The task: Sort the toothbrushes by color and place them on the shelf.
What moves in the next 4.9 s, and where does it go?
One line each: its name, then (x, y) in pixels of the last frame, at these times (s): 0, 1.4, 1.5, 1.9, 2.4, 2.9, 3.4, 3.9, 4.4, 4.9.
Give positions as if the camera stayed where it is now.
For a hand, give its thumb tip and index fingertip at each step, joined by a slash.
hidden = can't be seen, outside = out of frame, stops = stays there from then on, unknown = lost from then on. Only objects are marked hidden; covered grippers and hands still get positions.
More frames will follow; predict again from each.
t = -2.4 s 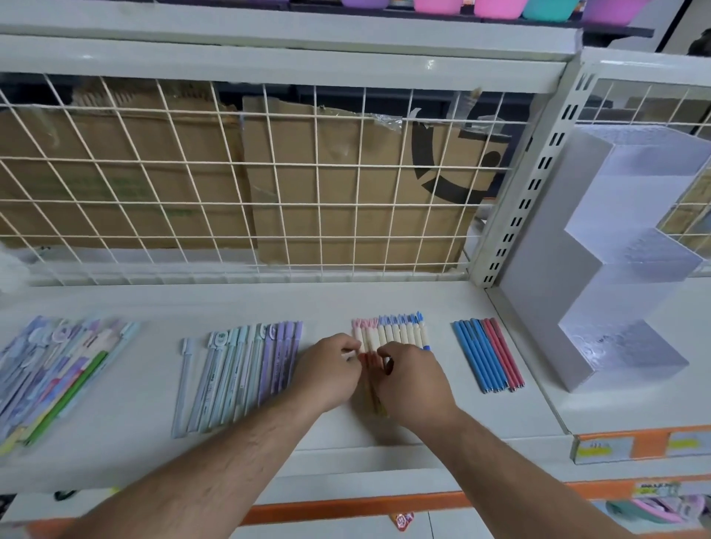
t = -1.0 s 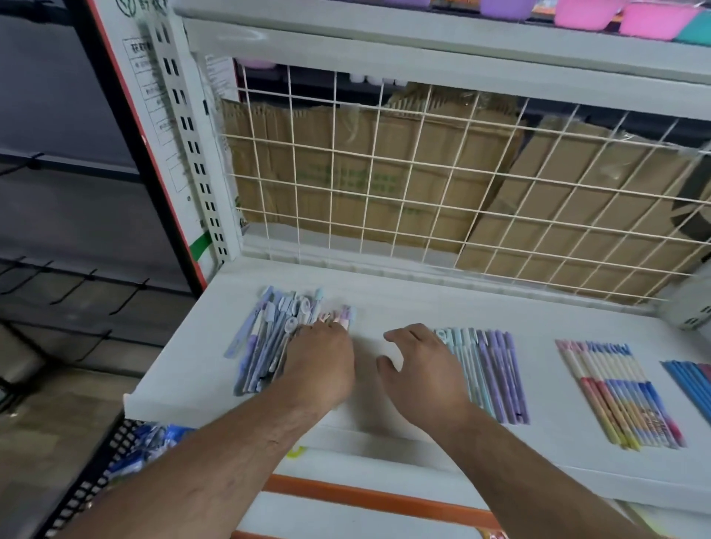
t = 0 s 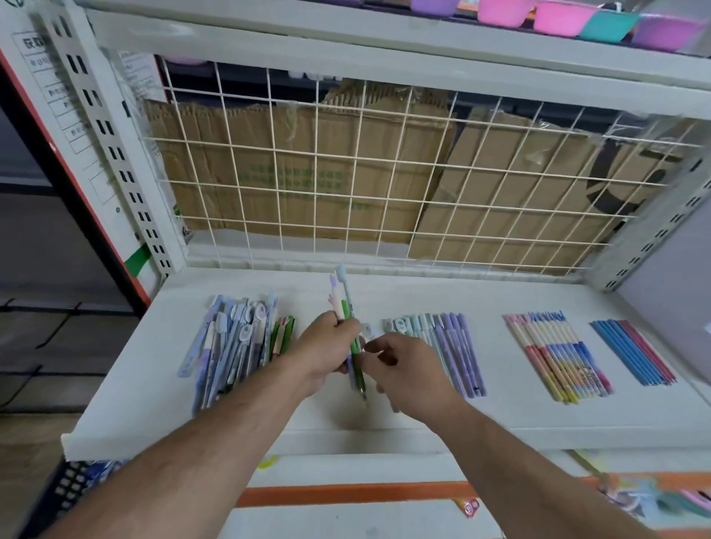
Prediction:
green pen: (354, 350) (590, 345) (594, 345) (616, 335) (608, 329) (610, 340) (612, 351) stops
light blue pen: (344, 291) (541, 288) (539, 283) (559, 282) (590, 305) (605, 309) (513, 322) (421, 340) hidden hidden
pink and yellow pen with white cap: (337, 311) (577, 361) (579, 358) (588, 355) (598, 360) (598, 366) (498, 367) (380, 366) (413, 345) (486, 342)
purple pen with white cap: (339, 306) (545, 320) (546, 315) (560, 307) (576, 323) (583, 333) (492, 341) (369, 348) (394, 335) (445, 340)
left hand: (353, 327)/(358, 334) (547, 315)/(546, 318) (542, 315)/(545, 316) (556, 317)/(563, 321) (576, 321)/(582, 326) (584, 326)/(596, 330) (499, 338)/(509, 342) (376, 341)/(391, 338) (412, 325)/(421, 315) (454, 328)/(456, 326)
right hand: (360, 354)/(364, 352) (597, 366)/(606, 375) (606, 366)/(610, 373) (627, 351)/(629, 357) (613, 350)/(604, 357) (590, 317)/(588, 329) (499, 329)/(504, 336) (420, 349)/(435, 364) (413, 353)/(418, 351) (486, 352)/(491, 348)

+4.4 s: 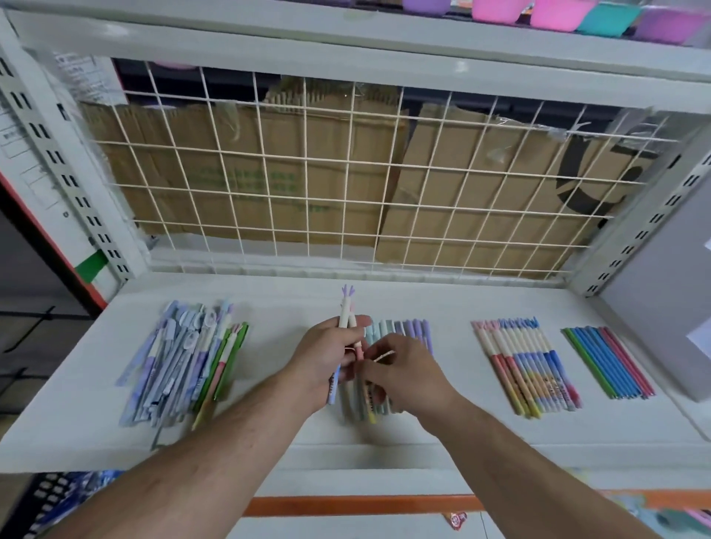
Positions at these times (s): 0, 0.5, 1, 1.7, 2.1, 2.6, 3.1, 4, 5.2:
pink and yellow pen with white cap: (360, 356) (440, 352) (499, 343) stops
purple pen with white cap: (340, 345) (397, 350) (459, 352) (486, 352) (502, 357) (493, 339) (483, 359) stops
green pen: (231, 360) (231, 360) (231, 360) (231, 360) (231, 360) (231, 360) (231, 360) (231, 360) (356, 331)
green pen: (213, 367) (213, 367) (213, 367) (213, 367) (213, 367) (213, 367) (213, 367) hidden (349, 336)
pink and yellow pen with white cap: (217, 378) (217, 378) (217, 378) (217, 378) (217, 378) (217, 378) (217, 378) hidden (330, 356)
left hand: (362, 333)/(373, 323) (409, 337)/(412, 334) (459, 341)/(465, 344) (475, 349)/(472, 355) (479, 348)/(478, 347) (462, 356)/(468, 351) (407, 350)/(400, 344) (226, 369)/(221, 361) (354, 347)/(356, 352)
right hand: (358, 364)/(365, 362) (442, 363)/(447, 358) (507, 356)/(514, 360) (485, 360)/(490, 358) (488, 367)/(480, 342) (490, 365)/(483, 368) (430, 372)/(426, 354) (296, 368)/(299, 347) (347, 363)/(358, 355)

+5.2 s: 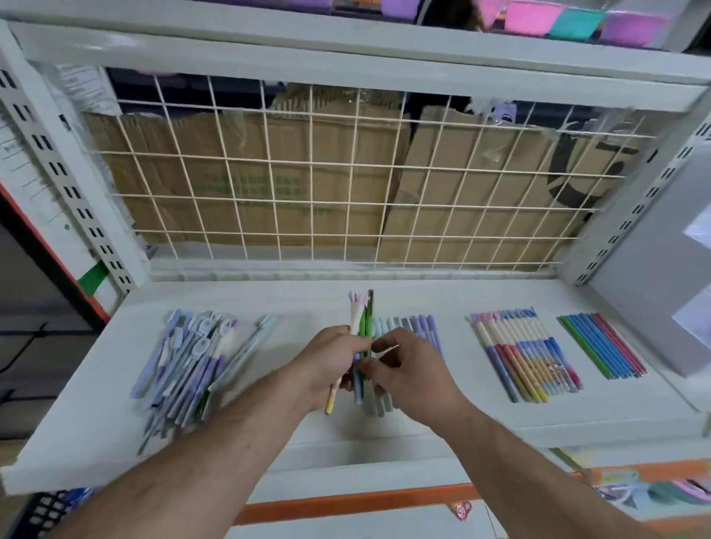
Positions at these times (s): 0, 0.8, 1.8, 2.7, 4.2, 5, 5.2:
green pen: (368, 328) (584, 336) stops
green pen: (362, 333) (537, 347) (560, 331) (566, 329) (572, 348) stops
pink and yellow pen with white cap: (345, 353) (531, 359) (548, 348) (539, 344) (416, 356) (503, 352) (526, 350)
purple pen with white cap: (355, 347) (529, 350) (549, 346) (539, 342) (467, 338) (486, 346) (486, 346)
left hand: (367, 344)/(369, 348) (543, 340)/(545, 344) (561, 333)/(560, 340) (555, 330)/(553, 336) (423, 337)/(434, 351) (496, 332)/(497, 348) (508, 333)/(515, 353)
right hand: (362, 359)/(372, 351) (587, 361)/(570, 340) (571, 353)/(577, 345) (578, 348)/(577, 351) (479, 360)/(470, 357) (503, 351)/(502, 345) (510, 351)/(510, 342)

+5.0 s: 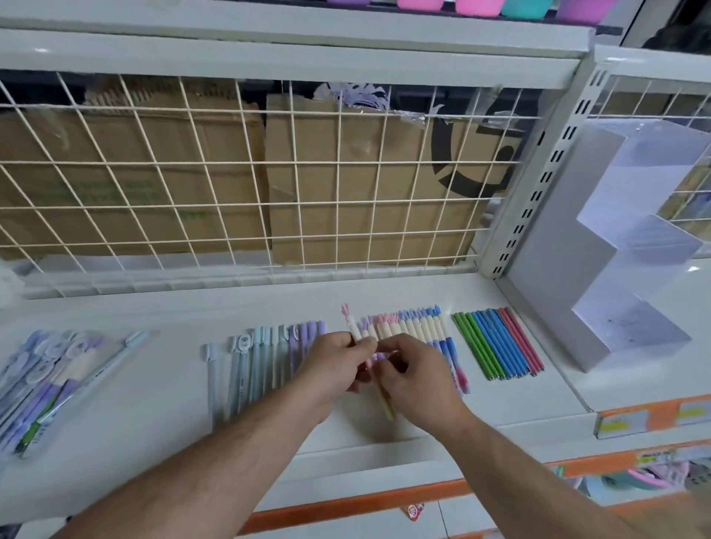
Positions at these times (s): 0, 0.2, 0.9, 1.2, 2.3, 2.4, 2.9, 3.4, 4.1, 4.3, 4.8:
pink and yellow pen with white cap: (368, 361) (392, 358) (390, 340) hidden hidden hidden hidden hidden hidden hidden hidden
light blue pen with round clip: (94, 378) (94, 378) (94, 378) (94, 378) (94, 378) (94, 378) (132, 360) (109, 385) (202, 379) (208, 391) (208, 391)
green pen: hidden hidden hidden hidden hidden hidden hidden (101, 417) (168, 414) (176, 412) (209, 400)
purple pen with white cap: hidden hidden hidden hidden hidden hidden (117, 357) (120, 352) (158, 392) (163, 394) (197, 384)
purple pen with white cap: hidden hidden hidden hidden hidden hidden (125, 356) (123, 345) (152, 384) (155, 382) (185, 371)
left hand: (372, 338)/(372, 356) (385, 339)/(388, 361) (365, 360)/(363, 350) (322, 362)/(322, 349) (80, 399)/(56, 378) (80, 397)/(64, 377) (96, 397)/(93, 381) (119, 365)/(108, 380) (178, 377)/(159, 386) (185, 378)/(167, 386) (211, 360)/(218, 364)
right hand: (374, 359)/(370, 354) (384, 358)/(384, 348) (386, 349)/(394, 342) (337, 363)/(349, 341) (121, 380)/(132, 358) (124, 378)/(135, 356) (139, 378)/(145, 362) (153, 386)/(162, 373) (204, 404)/(217, 376) (203, 399)/(223, 381) (201, 411)/(209, 393)

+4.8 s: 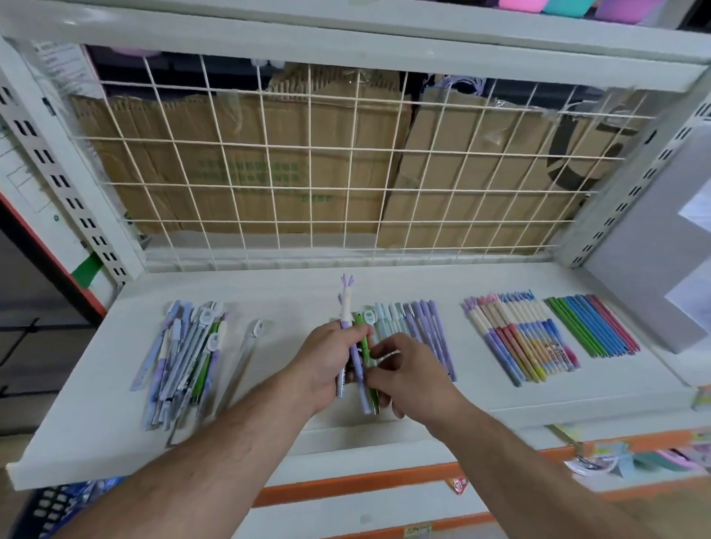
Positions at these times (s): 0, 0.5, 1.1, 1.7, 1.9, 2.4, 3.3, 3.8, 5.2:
green pen: (368, 365) (468, 352) (576, 316) (562, 316) (566, 323) stops
purple pen with white cap: (355, 350) (451, 342) (543, 332) (549, 327) (549, 329) (514, 331) (441, 336) (487, 316) (492, 337)
purple pen with white cap: (343, 339) (439, 329) (529, 321) (534, 316) (531, 317) (485, 321) (384, 325) (442, 331) (487, 340)
left hand: (367, 330)/(372, 333) (462, 324)/(469, 329) (549, 318)/(556, 323) (555, 314)/(561, 318) (555, 313)/(559, 318) (506, 315)/(524, 315) (391, 317)/(403, 329) (459, 327)/(458, 327) (459, 343)/(446, 329)
right hand: (368, 373)/(371, 358) (476, 362)/(468, 354) (593, 330)/(582, 325) (584, 321)/(588, 330) (573, 316)/(583, 329) (510, 336)/(518, 333) (445, 340)/(444, 335) (498, 326)/(509, 334) (492, 339)/(490, 338)

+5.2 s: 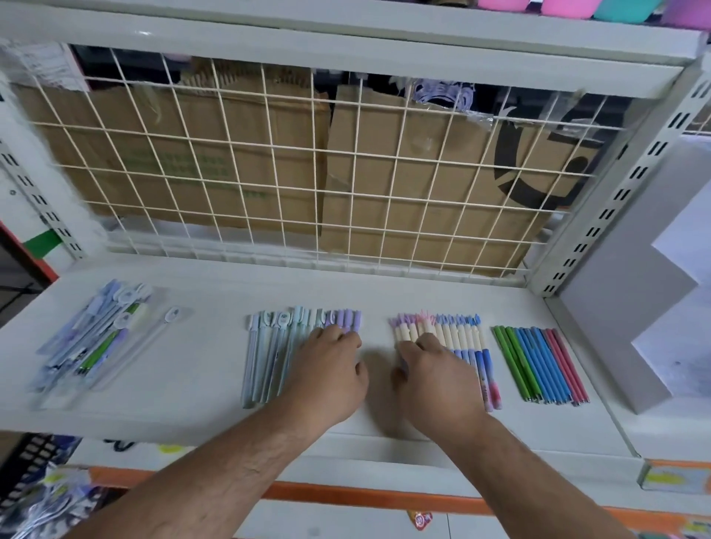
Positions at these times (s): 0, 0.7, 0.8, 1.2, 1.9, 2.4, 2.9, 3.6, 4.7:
clear pen with round clip: (139, 347) (139, 347) (139, 347) (139, 347) (153, 338) (160, 343) (240, 341) (417, 363) (464, 350)
green pen: hidden hidden hidden hidden hidden (180, 302) (239, 339) (420, 334) (514, 339)
purple pen with white cap: hidden hidden hidden hidden (156, 313) (172, 299) (230, 332) (410, 339) (454, 341)
left hand: (359, 359)/(357, 343) (196, 346)/(197, 328) (165, 345)/(161, 327) (123, 340)/(121, 322) (140, 344)/(132, 341) (171, 317)/(170, 327) (249, 347)/(254, 339) (434, 335)/(446, 340) (477, 337)/(482, 340)
right hand: (399, 361)/(402, 360) (236, 362)/(243, 334) (215, 357)/(222, 329) (181, 351)/(185, 326) (191, 344)/(197, 327) (187, 344)/(201, 329) (236, 348)/(234, 346) (427, 360)/(433, 357) (516, 353)/(527, 357)

